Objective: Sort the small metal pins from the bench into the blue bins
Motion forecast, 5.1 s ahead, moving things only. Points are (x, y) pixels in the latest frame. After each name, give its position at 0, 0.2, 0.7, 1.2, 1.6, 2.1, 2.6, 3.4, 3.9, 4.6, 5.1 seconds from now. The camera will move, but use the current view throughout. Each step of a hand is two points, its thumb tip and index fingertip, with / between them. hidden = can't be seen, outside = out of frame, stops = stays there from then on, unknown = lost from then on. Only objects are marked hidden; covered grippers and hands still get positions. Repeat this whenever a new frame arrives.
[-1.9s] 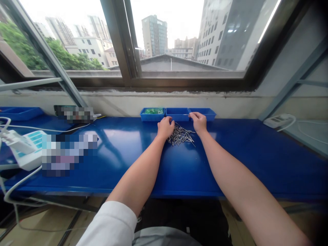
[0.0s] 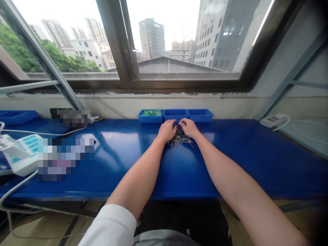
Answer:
small metal pin: hidden (177, 125) (179, 123) (190, 115) hidden hidden hidden hidden hidden hidden hidden
small metal pin: hidden hidden hidden hidden hidden hidden hidden (177, 122) (179, 123) (193, 115) hidden
right hand: (180, 123)/(179, 125) (178, 122)/(178, 125) (180, 119)/(181, 122) (191, 117)/(191, 115) (190, 120)/(192, 112) (187, 121)/(193, 112) (180, 129)/(180, 129) (178, 122)/(178, 122) (179, 119)/(180, 121) (193, 116)/(192, 115) (190, 122)/(189, 121)

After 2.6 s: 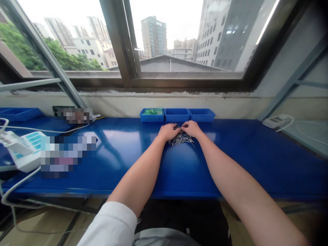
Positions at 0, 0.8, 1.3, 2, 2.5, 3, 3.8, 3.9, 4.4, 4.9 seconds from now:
small metal pin: hidden (178, 121) (180, 122) (195, 114) hidden hidden hidden hidden hidden hidden
left hand: (180, 128)/(178, 125) (179, 125)/(180, 120) (178, 123)/(179, 124) (172, 123)/(173, 121) (177, 125)/(174, 121) (179, 127)/(175, 123) (179, 127)/(175, 123) (179, 126)/(176, 122) (181, 124)/(181, 126) (179, 124)/(179, 126)
right hand: (182, 128)/(181, 128) (179, 121)/(180, 121) (180, 118)/(181, 120) (194, 115)/(193, 114) (191, 122)/(190, 120) (186, 129)/(185, 128) (183, 122)/(183, 122) (183, 121)/(182, 120) (180, 117)/(182, 121) (180, 120)/(179, 120)

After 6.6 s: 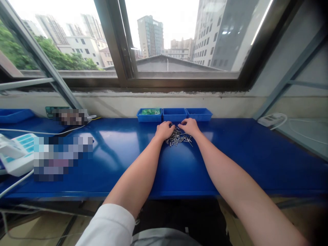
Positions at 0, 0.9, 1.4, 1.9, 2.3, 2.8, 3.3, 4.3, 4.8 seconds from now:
small metal pin: hidden (178, 125) (176, 123) (191, 113) hidden hidden hidden hidden hidden
right hand: (179, 125)/(181, 125) (179, 123)/(178, 127) (178, 122)/(177, 124) (190, 118)/(191, 112) (189, 122)/(195, 110) (180, 128)/(181, 127) (180, 128)/(180, 128) (179, 125)/(177, 127) (178, 123)/(178, 125)

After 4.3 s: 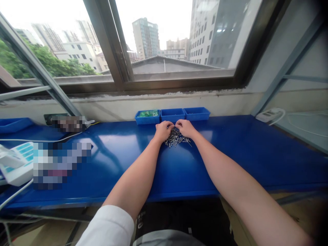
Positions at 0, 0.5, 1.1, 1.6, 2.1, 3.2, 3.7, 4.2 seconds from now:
small metal pin: (175, 125) (174, 124) (188, 114) hidden hidden hidden hidden hidden
right hand: (177, 125)/(175, 127) (176, 124)/(176, 126) (187, 118)/(188, 114) (184, 123)/(189, 112) (183, 124)/(184, 120) (176, 124)/(176, 126) (176, 122)/(177, 124) (189, 118)/(191, 111)

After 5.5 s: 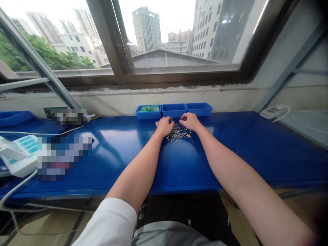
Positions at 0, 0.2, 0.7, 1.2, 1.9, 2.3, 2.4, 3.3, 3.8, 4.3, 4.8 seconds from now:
small metal pin: hidden hidden hidden hidden (176, 119) (178, 115) (185, 111) hidden hidden hidden hidden
right hand: (180, 121)/(180, 120) (179, 126)/(180, 126) (180, 125)/(182, 123) (181, 125)/(182, 127) (176, 117)/(179, 123) (182, 113)/(182, 114) (186, 112)/(186, 110) (178, 126)/(179, 125) (176, 126)/(179, 127) (177, 119)/(179, 124) (181, 116)/(180, 117)

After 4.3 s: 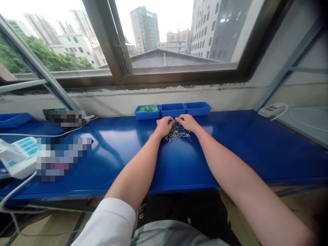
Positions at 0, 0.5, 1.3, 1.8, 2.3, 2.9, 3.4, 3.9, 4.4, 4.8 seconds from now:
right hand: (176, 119)/(178, 123) (179, 116)/(178, 117) (187, 114)/(190, 107) (176, 129)/(178, 128) (178, 126)/(178, 127) (177, 116)/(180, 124) (177, 115)/(178, 117) (192, 112)/(195, 106) (190, 114)/(198, 104) (187, 115)/(188, 111)

